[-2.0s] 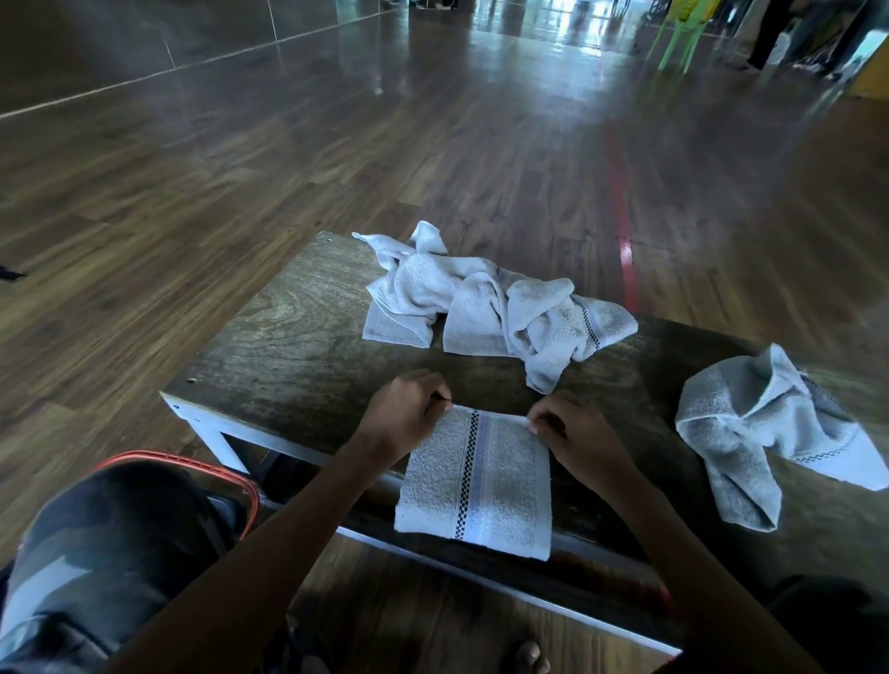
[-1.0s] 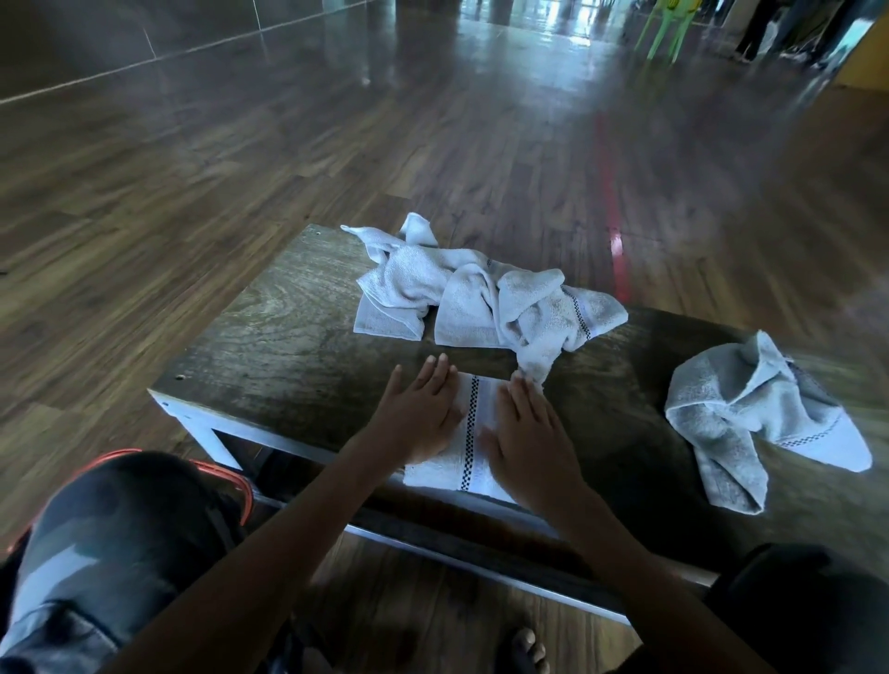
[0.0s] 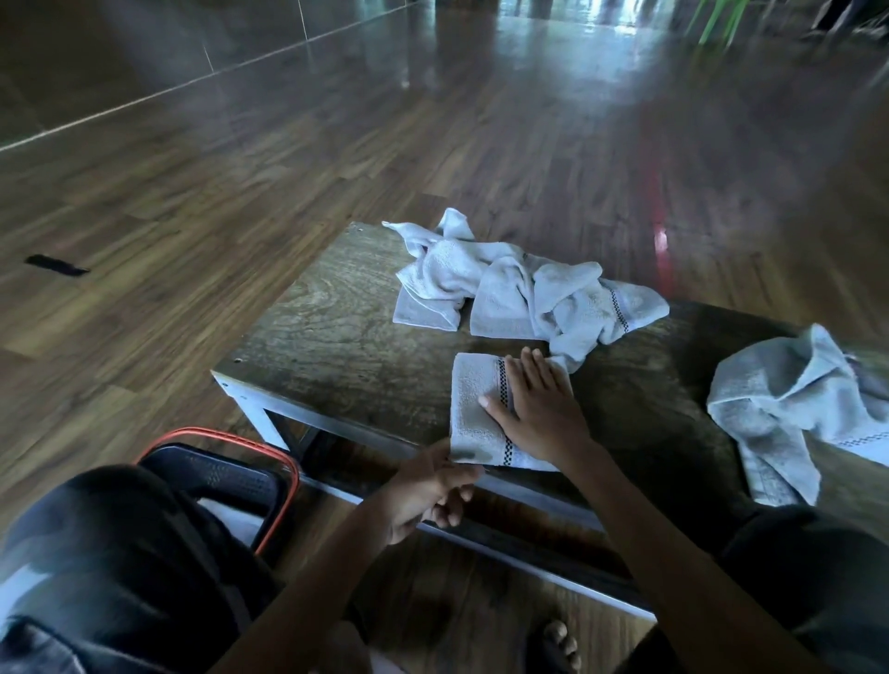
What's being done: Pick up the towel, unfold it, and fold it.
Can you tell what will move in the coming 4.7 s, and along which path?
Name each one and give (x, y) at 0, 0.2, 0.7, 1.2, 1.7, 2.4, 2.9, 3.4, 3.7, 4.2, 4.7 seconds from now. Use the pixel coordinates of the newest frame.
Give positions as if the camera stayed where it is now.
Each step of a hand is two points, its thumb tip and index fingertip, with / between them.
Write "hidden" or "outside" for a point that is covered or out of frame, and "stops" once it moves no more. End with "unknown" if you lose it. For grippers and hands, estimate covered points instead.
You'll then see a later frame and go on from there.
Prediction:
left hand: (490, 469)/(486, 462) (491, 464)/(488, 464) (479, 460)/(469, 461) (466, 451)/(441, 456) (517, 397)/(510, 374) (527, 407)/(510, 369) (526, 405)/(508, 364) (524, 405)/(505, 371) (525, 402)/(506, 364) (493, 397)/(476, 355) (482, 411)/(466, 365)
right hand: (485, 395)/(512, 352) (487, 395)/(512, 351) (489, 390)/(513, 349) (492, 385)/(517, 347) (593, 436)/(590, 432) (557, 446)/(562, 448) (561, 448)/(574, 463) (547, 444)/(559, 439) (548, 446)/(560, 469) (553, 407)/(560, 390) (534, 415)/(553, 376)

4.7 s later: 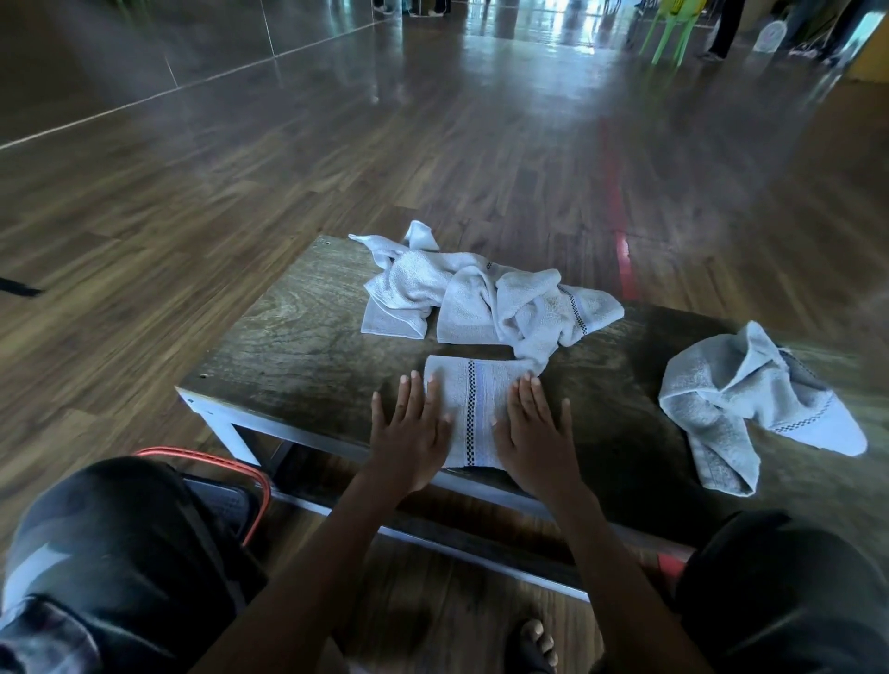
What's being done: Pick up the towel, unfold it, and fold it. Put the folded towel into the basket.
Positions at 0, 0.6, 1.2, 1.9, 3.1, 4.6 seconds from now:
white towel with checkered stripe: (478, 411) (478, 413) (483, 415) (373, 379) (77, 573) (174, 580)
left hand: (448, 414)/(432, 371) (443, 399)/(411, 360) (453, 396)/(441, 378) (305, 376)/(283, 337) outside (157, 592)/(116, 597)
right hand: (498, 415)/(516, 378) (524, 398)/(533, 408) (525, 393)/(540, 382) (423, 348)/(405, 318) (102, 508)/(67, 501) (156, 561)/(159, 527)

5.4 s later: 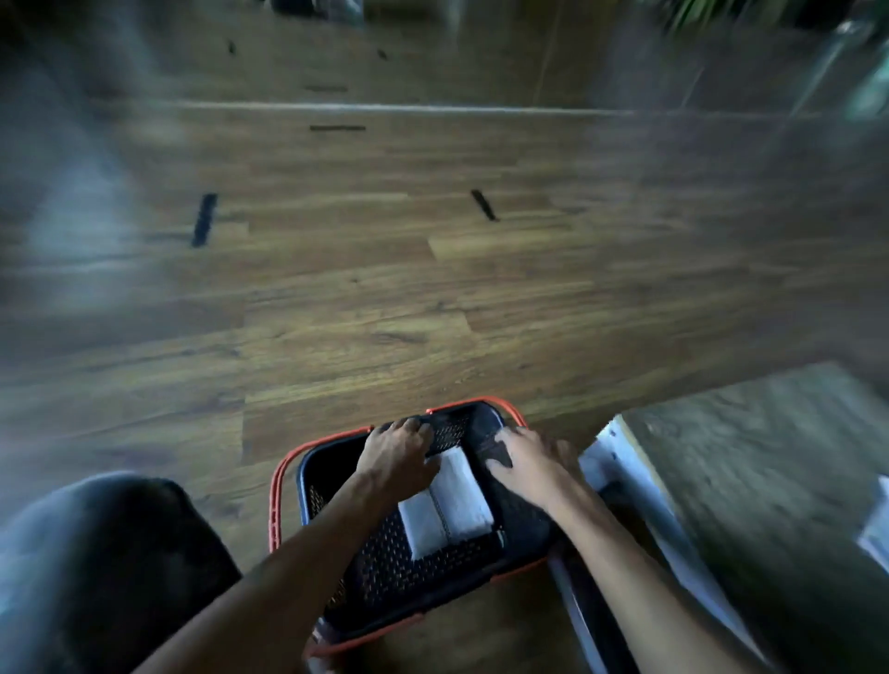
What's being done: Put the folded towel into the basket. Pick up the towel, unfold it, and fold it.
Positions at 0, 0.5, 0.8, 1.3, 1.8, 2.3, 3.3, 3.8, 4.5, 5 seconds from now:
left hand: (442, 449)/(429, 431) (659, 465)/(632, 417) (888, 586)/(836, 512) outside outside outside outside outside unknown
right hand: (490, 456)/(501, 440) (754, 521)/(772, 487) outside outside outside outside outside outside unknown

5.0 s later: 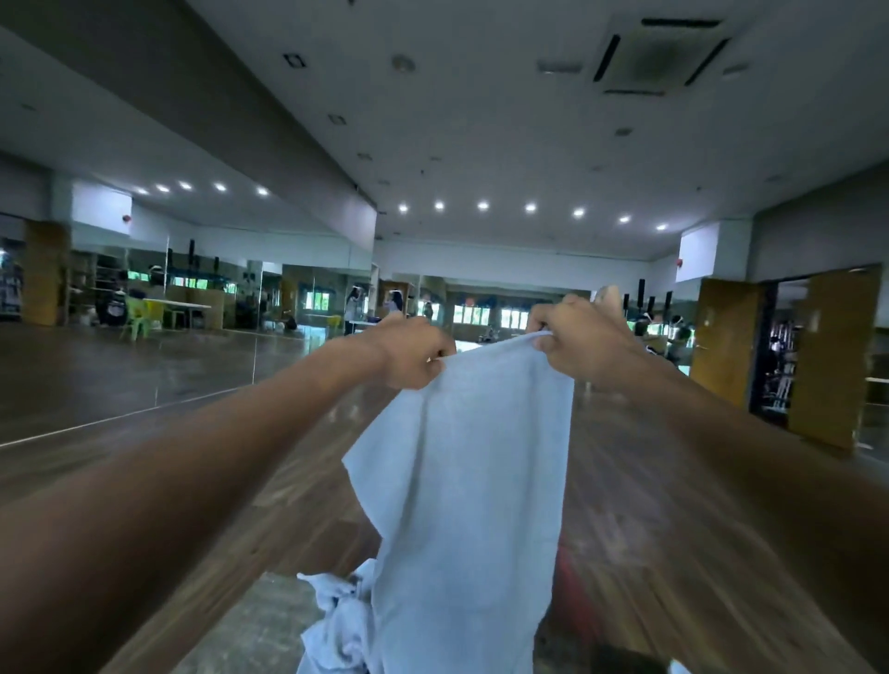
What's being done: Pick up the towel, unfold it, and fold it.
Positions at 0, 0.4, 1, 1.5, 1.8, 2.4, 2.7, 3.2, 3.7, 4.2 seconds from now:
white towel with checkered stripe: (469, 507) (481, 511) (478, 522) (489, 473) (500, 463) (512, 471) (519, 460) (523, 513) outside outside
left hand: (445, 357)/(436, 369) (433, 376)/(421, 382) (387, 345)/(369, 350) (414, 230)/(403, 241) (420, 250)/(412, 258) (430, 297)/(424, 301) (431, 276)/(434, 279) (415, 350)/(406, 348) (361, 552)/(359, 553) outside
right hand: (545, 326)/(538, 335) (567, 333)/(562, 349) (586, 351)/(595, 359) (635, 264)/(640, 272) (638, 272)/(648, 274) (628, 317)/(640, 314) (653, 294)/(653, 294) (692, 363)/(690, 358) (668, 607)/(657, 583) outside

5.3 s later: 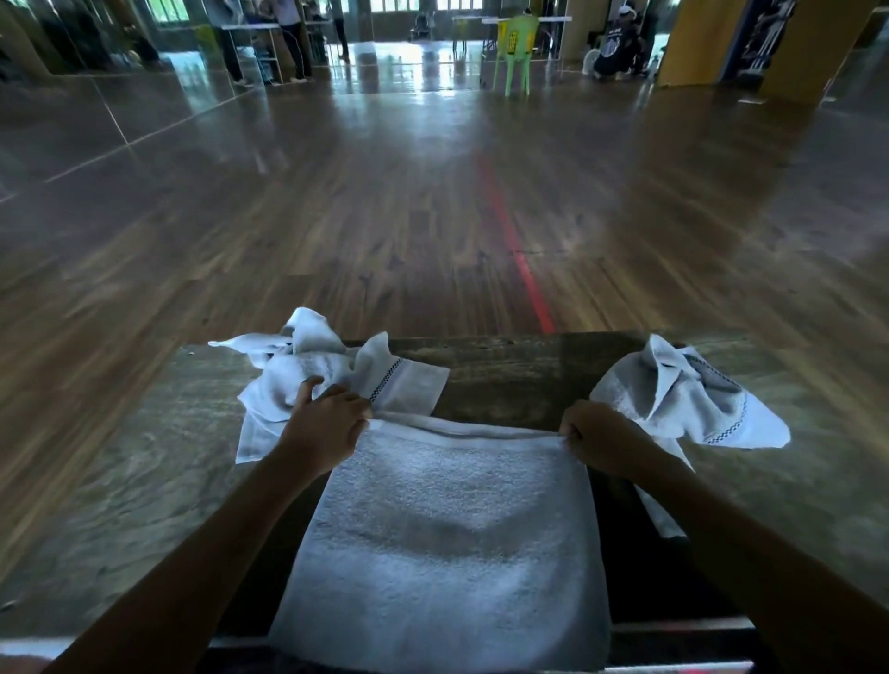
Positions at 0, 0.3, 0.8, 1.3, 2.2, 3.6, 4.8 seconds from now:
white towel with checkered stripe: (451, 535) (450, 539) (451, 534) (450, 534) (446, 495) (465, 431) (470, 489)
left hand: (357, 427)/(363, 427) (364, 420)/(367, 419) (355, 435)/(361, 433) (344, 430)/(347, 434) (233, 347)/(230, 346) (234, 324)/(245, 324) (340, 560)/(344, 550)
right hand: (570, 436)/(568, 446) (576, 446)/(575, 447) (580, 443)/(581, 455) (579, 441)/(577, 443) (626, 324)/(640, 344) (723, 295)/(701, 290) (623, 513)/(611, 516)

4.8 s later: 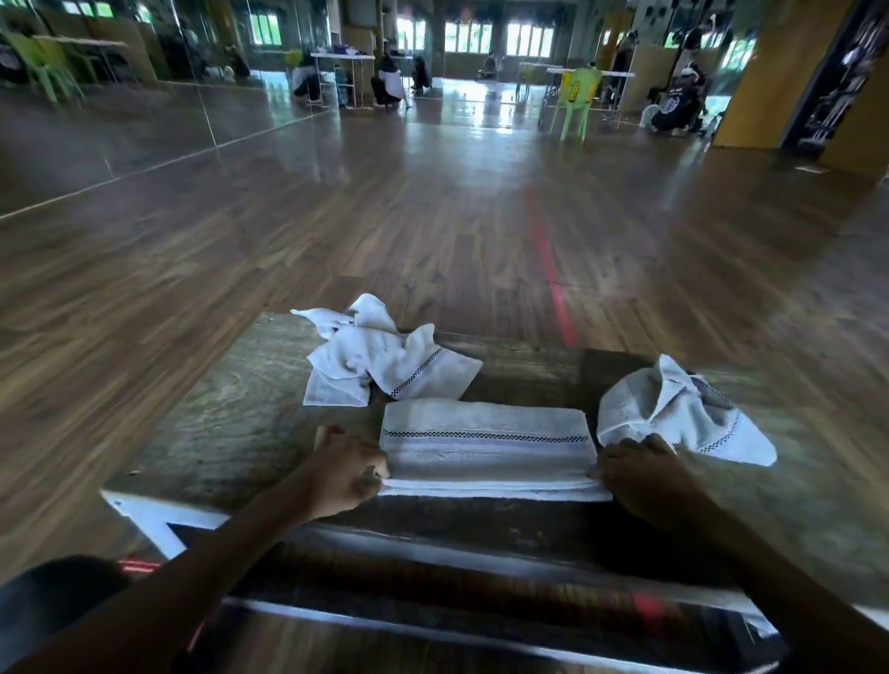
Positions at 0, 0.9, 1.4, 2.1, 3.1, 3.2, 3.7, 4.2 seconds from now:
white towel with checkered stripe: (489, 447) (482, 462) (480, 495) (486, 507) (482, 505) stops
left hand: (380, 482)/(382, 478) (367, 494)/(372, 498) (363, 564)/(358, 524) (366, 430)/(362, 441) (431, 444)/(434, 435) (448, 452)/(451, 444) (441, 434)/(437, 440) (431, 438)/(435, 426)
right hand: (615, 488)/(604, 492) (602, 503)/(599, 508) (591, 586)/(599, 555) (634, 463)/(621, 464) (539, 454)/(539, 439) (514, 465)/(511, 446) (552, 448)/(549, 454) (539, 465)/(538, 448)

